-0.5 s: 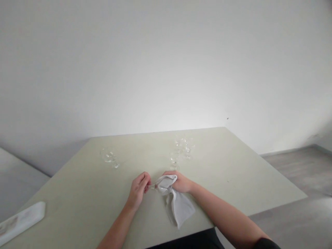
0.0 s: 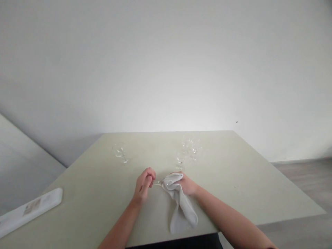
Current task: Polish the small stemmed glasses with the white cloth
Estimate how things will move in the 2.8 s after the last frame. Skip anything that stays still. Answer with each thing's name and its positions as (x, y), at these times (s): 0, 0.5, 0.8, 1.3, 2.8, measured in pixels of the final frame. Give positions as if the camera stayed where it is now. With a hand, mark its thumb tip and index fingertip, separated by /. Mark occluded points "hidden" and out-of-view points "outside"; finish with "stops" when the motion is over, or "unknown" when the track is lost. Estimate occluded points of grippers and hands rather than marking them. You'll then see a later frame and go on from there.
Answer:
small clear stemmed glass: (165, 183) (165, 183) (165, 188) (161, 188) (150, 168)
right hand: (168, 185)/(167, 187) (168, 185)/(167, 189) (169, 187)/(164, 184) (165, 199)/(160, 192) (175, 178)/(172, 180)

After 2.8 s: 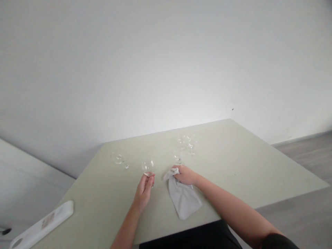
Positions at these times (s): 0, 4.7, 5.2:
white cloth: (182, 194) (190, 185) (183, 182)
small clear stemmed glass: (148, 169) (194, 156) (194, 156)
left hand: (152, 178)/(154, 178) (187, 182)/(185, 185) (178, 175)/(180, 171)

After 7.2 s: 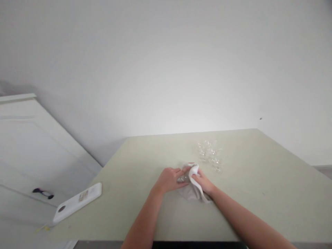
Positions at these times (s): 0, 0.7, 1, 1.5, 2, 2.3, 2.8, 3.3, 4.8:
small clear stemmed glass: (183, 177) (186, 175) (185, 174) (186, 172) (185, 172) (187, 173) (187, 170) (186, 172) (188, 176)
left hand: (186, 183)/(187, 169) (179, 170)/(181, 172) (176, 161)/(180, 170) (177, 162)/(179, 169) (177, 161)/(180, 170) (178, 166)/(180, 173) (178, 163)/(180, 168) (174, 160)/(176, 169) (177, 163)/(177, 172)
right hand: (190, 174)/(188, 168) (190, 172)/(191, 170) (189, 176)/(190, 168) (190, 174)/(192, 166) (188, 179)/(190, 167) (191, 172)/(192, 168) (190, 176)/(191, 165) (190, 180)/(190, 164) (189, 176)/(189, 180)

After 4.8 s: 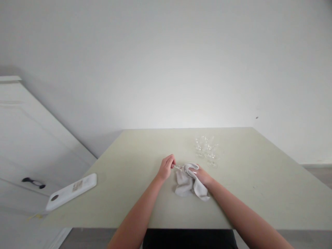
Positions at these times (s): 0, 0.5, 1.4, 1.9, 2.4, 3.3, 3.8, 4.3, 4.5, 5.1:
white cloth: (191, 182) (191, 181) (191, 181) (189, 185) (192, 187) (189, 182) (190, 184) (191, 197) stops
small clear stemmed glass: (185, 169) (182, 167) (188, 165) (184, 165) (183, 166) (171, 156) (182, 161) (186, 160) (186, 161) (201, 158)
left hand: (174, 157)/(174, 166) (171, 155)/(172, 163) (182, 163)/(181, 163) (184, 168)/(184, 156) (184, 170)/(185, 158) (168, 160)/(170, 147) (183, 169)/(183, 152) (189, 165)/(186, 154) (189, 169)/(186, 167) (194, 175)/(199, 169)
right hand: (186, 170)/(185, 174) (187, 169)/(183, 168) (185, 173)/(186, 173) (182, 177)/(182, 178) (185, 179)/(182, 178) (187, 164)/(183, 168) (184, 169)/(183, 167) (183, 194)/(181, 189) stops

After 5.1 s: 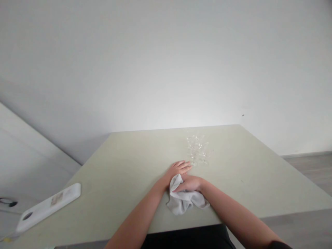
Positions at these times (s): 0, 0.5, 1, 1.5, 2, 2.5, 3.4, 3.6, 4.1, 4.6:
white cloth: (183, 197) (181, 186) (180, 182) (180, 182) (180, 183) (181, 184) stops
small clear stemmed glass: (204, 155) (204, 155) (204, 155) (204, 155) (204, 155) (204, 155) (204, 155) (204, 155) (205, 155) (190, 153)
small clear stemmed glass: (192, 157) (192, 157) (192, 157) (192, 157) (192, 157) (192, 157) (192, 157) (192, 157) (193, 157) (179, 157)
small clear stemmed glass: hidden hidden hidden hidden hidden hidden (203, 150) (203, 150) (203, 149) (185, 150)
bunch of small clear stemmed glasses: (195, 144) (195, 144) (195, 144) (195, 144) (195, 144) (194, 144) (139, 148) stops
left hand: (186, 175)/(191, 168) (172, 162)/(171, 155) (171, 164)/(170, 156) (171, 163)/(170, 156) (183, 141)/(185, 137) (190, 138)/(193, 138) (134, 144)/(136, 142) (133, 144)/(136, 136) (197, 148)/(206, 150) (183, 151)/(186, 153)
right hand: (173, 193)/(171, 190) (180, 162)/(170, 170) (180, 160)/(171, 167) (179, 160)/(171, 167) (177, 163)/(172, 167) (177, 163)/(171, 168) (176, 164)/(172, 170) (175, 165)/(171, 170) (177, 164)/(171, 166) (174, 168)/(171, 171)

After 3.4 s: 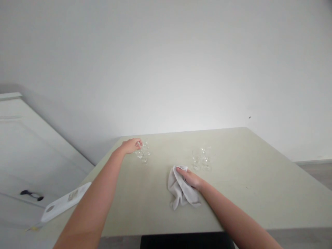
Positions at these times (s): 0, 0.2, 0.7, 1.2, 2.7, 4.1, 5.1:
white cloth: (181, 188) (182, 188) (181, 190) (180, 190) (186, 177) (188, 177) (186, 170)
small clear stemmed glass: (207, 160) (207, 160) (206, 159) (191, 156) (144, 163) stops
small clear stemmed glass: (196, 160) (196, 160) (195, 161) (180, 161) (139, 172) stops
small clear stemmed glass: (204, 154) (204, 154) (204, 153) (186, 154) (132, 165) stops
left hand: (139, 148)/(141, 146) (138, 147)/(141, 139) (198, 152)/(207, 155) (184, 155)/(187, 157) (193, 172)/(189, 173) (187, 178)/(188, 167) (152, 172)/(136, 162)
right hand: (177, 168)/(174, 173) (176, 168)/(173, 173) (178, 168)/(173, 170) (175, 171)/(172, 174) (192, 156)/(181, 167) (185, 163)/(182, 168) (195, 157)/(188, 160)

